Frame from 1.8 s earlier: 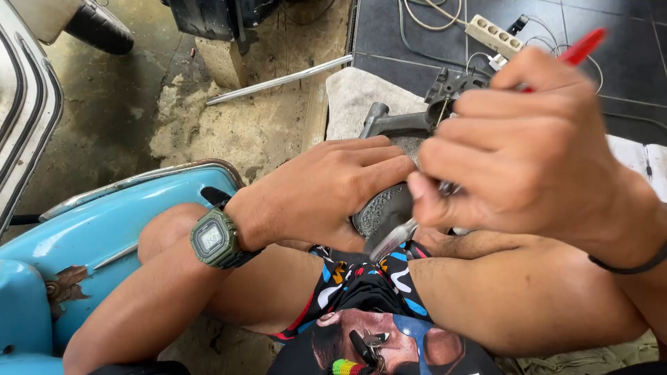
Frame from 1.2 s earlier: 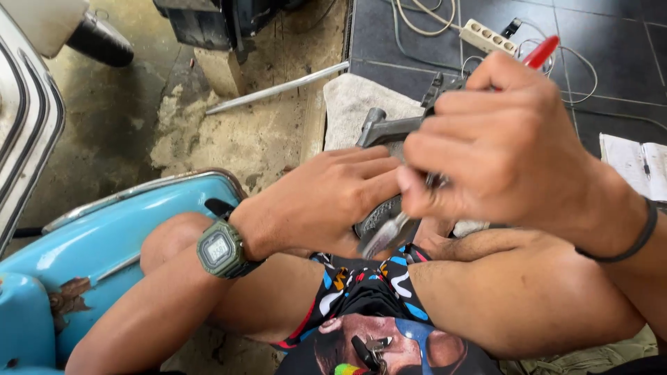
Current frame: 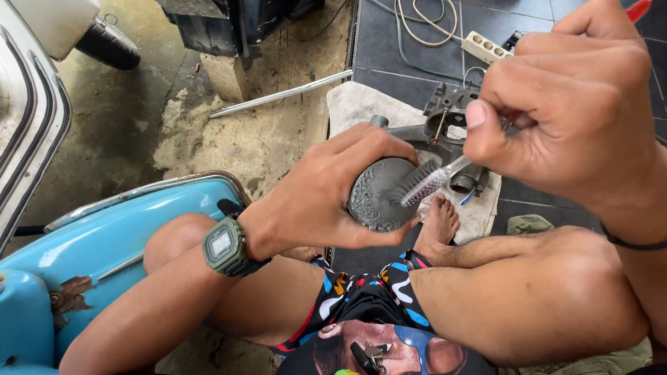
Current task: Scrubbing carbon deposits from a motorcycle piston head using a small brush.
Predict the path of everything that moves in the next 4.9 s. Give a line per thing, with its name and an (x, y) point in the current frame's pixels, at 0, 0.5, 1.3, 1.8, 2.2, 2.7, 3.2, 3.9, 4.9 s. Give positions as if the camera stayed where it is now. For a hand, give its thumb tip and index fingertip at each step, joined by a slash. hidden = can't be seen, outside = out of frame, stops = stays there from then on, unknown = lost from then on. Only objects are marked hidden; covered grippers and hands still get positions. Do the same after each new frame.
grey metal piston: (382, 195) (381, 195) (387, 208) (387, 214) (380, 211) (375, 213) (375, 200) (391, 213) (386, 222)
clear and red toothbrush: (463, 162) (456, 180) (466, 164) (456, 183) (474, 130) (454, 137) (472, 125) (450, 156) (448, 169)
left hand: (404, 223)/(411, 166) (399, 229)/(411, 167) (402, 246)/(415, 177) (385, 236)/(409, 180) (395, 235)/(415, 170) (396, 227)/(433, 179) (390, 230)/(415, 146) (380, 240)/(416, 177) (377, 247)/(403, 193)
right hand: (474, 94)/(506, 125) (469, 111)/(497, 129) (439, 129)/(476, 149) (427, 149)/(460, 165) (418, 127)/(475, 135) (434, 86)/(462, 112) (471, 56)/(527, 98) (453, 87)/(489, 114) (450, 98)/(485, 127)

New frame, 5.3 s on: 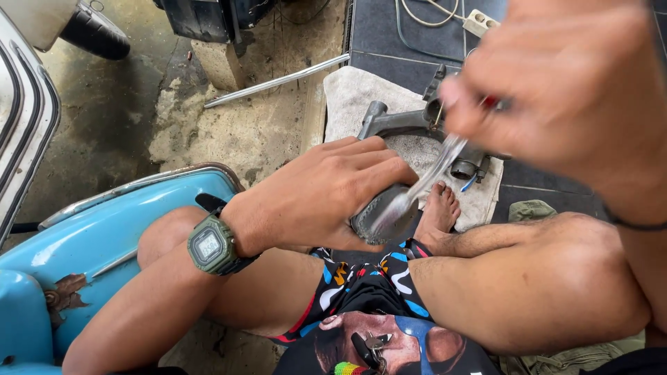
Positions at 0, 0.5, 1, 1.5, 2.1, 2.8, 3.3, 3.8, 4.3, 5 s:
grey metal piston: (384, 214) (381, 208) (380, 208) (377, 211) (379, 197) (376, 187) (372, 185) (376, 187) (378, 196) (385, 218)
clear and red toothbrush: (453, 146) (439, 168) (447, 161) (457, 140) (458, 153) (479, 132) (470, 151) (457, 164) (458, 154) (448, 139)
left hand: (376, 237)/(404, 180) (355, 222)/(398, 180) (367, 230)/(399, 180) (372, 236)/(391, 182) (379, 229)/(402, 169) (379, 233)/(405, 159) (380, 239)/(401, 160) (372, 226)/(404, 159) (371, 230)/(403, 169) (378, 249)/(401, 185)
right hand: (453, 80)/(483, 98) (435, 86)/(475, 118) (455, 83)/(493, 115) (462, 74)/(501, 95) (462, 89)/(495, 106) (470, 65)/(514, 86) (475, 65)/(511, 100) (451, 84)/(503, 117) (458, 91)/(495, 105) (449, 70)/(490, 92)

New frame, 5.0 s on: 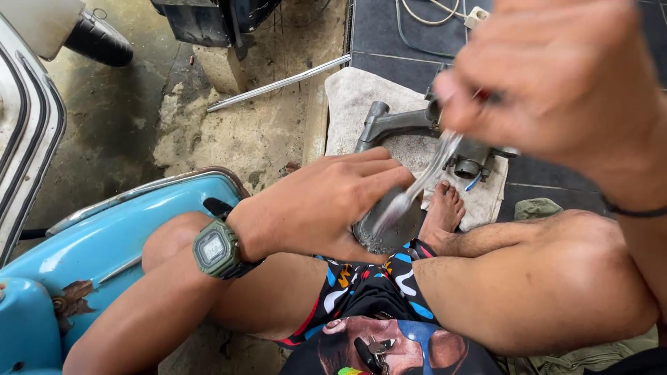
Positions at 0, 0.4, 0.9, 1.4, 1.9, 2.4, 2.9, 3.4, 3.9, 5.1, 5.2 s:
grey metal piston: (388, 221) (389, 221) (385, 219) (384, 212) (354, 160) (330, 89) (312, 87) (310, 78) (315, 91) (343, 129) (345, 139)
clear and red toothbrush: (449, 141) (433, 174) (445, 148) (453, 129) (432, 148) (432, 61) (427, 87) (409, 114) (402, 129) (431, 151) (453, 131)
left hand: (381, 252)/(403, 187) (379, 259)/(404, 191) (383, 255)/(402, 193) (383, 250)/(406, 183) (381, 198)/(380, 135) (368, 128)/(327, 37) (370, 114)/(325, 44) (367, 118)/(320, 25) (375, 124)/(332, 48) (383, 165)/(366, 88) (390, 168)/(368, 99)
right hand: (450, 71)/(491, 92) (429, 92)/(475, 128) (444, 79)/(488, 108) (452, 57)/(499, 89) (433, 100)/(476, 114) (455, 81)/(450, 73) (457, 113)/(434, 81) (433, 135)/(417, 103) (435, 140)/(408, 116) (479, 173)/(438, 149) (487, 147)/(461, 121)

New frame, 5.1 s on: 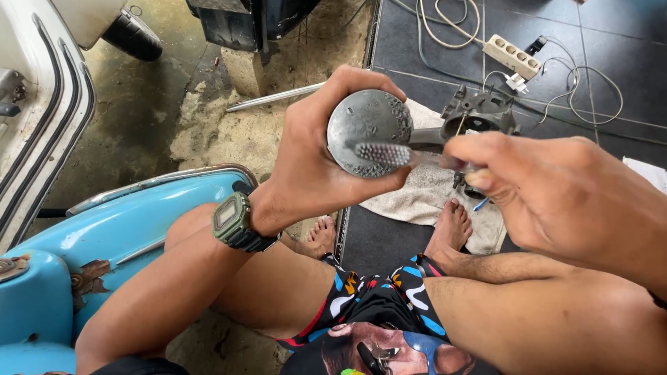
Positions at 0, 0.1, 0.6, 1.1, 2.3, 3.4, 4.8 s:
grey metal piston: (369, 132) (370, 142) (375, 161) (358, 193) (340, 202) (357, 195) (392, 169)
clear and red toothbrush: (450, 161) (473, 143) (451, 223) (429, 230) (408, 231) (434, 208) (487, 179)
left hand: (403, 170)/(397, 96) (411, 174)/(398, 106) (433, 189)/(400, 114) (405, 200)/(378, 150) (386, 213)/(357, 161) (392, 217)/(380, 162) (416, 208)/(429, 136)
right hand: (495, 186)/(458, 159) (505, 162)/(482, 135) (501, 235)/(469, 206) (441, 259)/(439, 216) (441, 247)/(411, 219) (465, 231)/(441, 202) (506, 186)/(499, 164)

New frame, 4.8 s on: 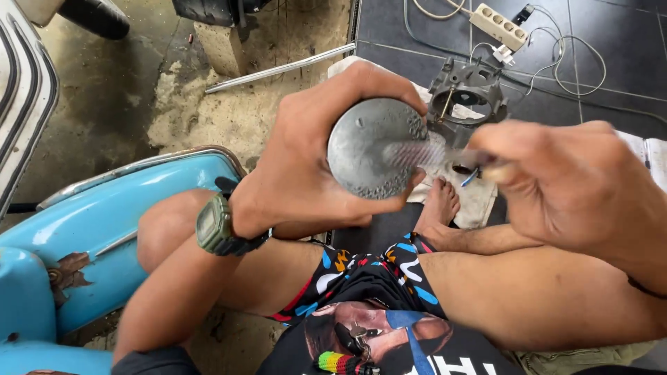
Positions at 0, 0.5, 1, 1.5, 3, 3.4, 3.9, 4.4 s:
grey metal piston: (377, 148) (364, 175) (371, 174) (374, 169) (362, 158) (361, 159) (371, 168) (374, 185)
clear and red toothbrush: (474, 158) (447, 176) (477, 142) (477, 144) (427, 168) (464, 122) (444, 158) (434, 185)
left hand: (402, 189)/(416, 111) (390, 206)/(396, 146) (392, 206)/(403, 143) (394, 201)/(403, 140) (402, 165)/(382, 113) (396, 176)/(382, 117) (400, 192)/(392, 128) (397, 198)/(400, 150)
right hand: (493, 164)/(487, 142) (461, 196)/(459, 156) (503, 139)/(487, 126) (499, 80)/(515, 118) (438, 100)/(457, 122) (484, 46)/(506, 90) (457, 89)/(479, 115) (440, 110)/(471, 135)

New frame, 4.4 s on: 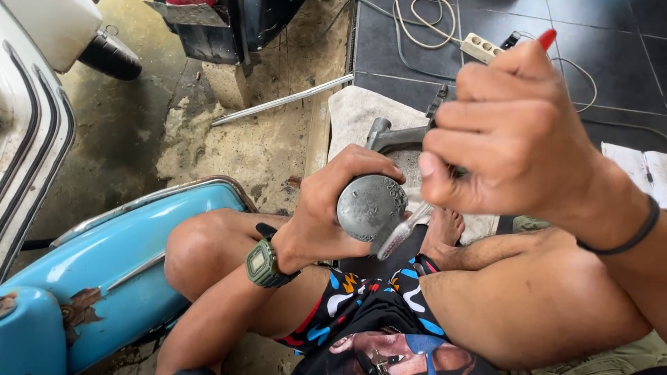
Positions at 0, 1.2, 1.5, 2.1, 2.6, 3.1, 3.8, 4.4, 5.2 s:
grey metal piston: (371, 208) (384, 242) (380, 236) (378, 222) (363, 191) (360, 186) (348, 179) (347, 173) (349, 165)
clear and red toothbrush: (426, 206) (452, 194) (440, 210) (437, 212) (440, 170) (441, 155) (418, 181) (406, 186) (425, 153)
left hand: (394, 220)/(393, 175) (387, 280)/(407, 224) (387, 268)/(403, 221) (394, 260)/(403, 201) (388, 223)/(384, 161) (390, 203)/(375, 150) (390, 186)/(358, 141) (387, 178)/(357, 135) (395, 199)/(374, 135)
right hand: (427, 138)/(457, 159) (452, 133)/(480, 149) (438, 149)/(463, 162) (440, 143)/(474, 161) (444, 111)/(476, 131) (454, 93)/(473, 116) (422, 114)/(450, 141) (416, 117)/(441, 146) (431, 97)/(456, 129)

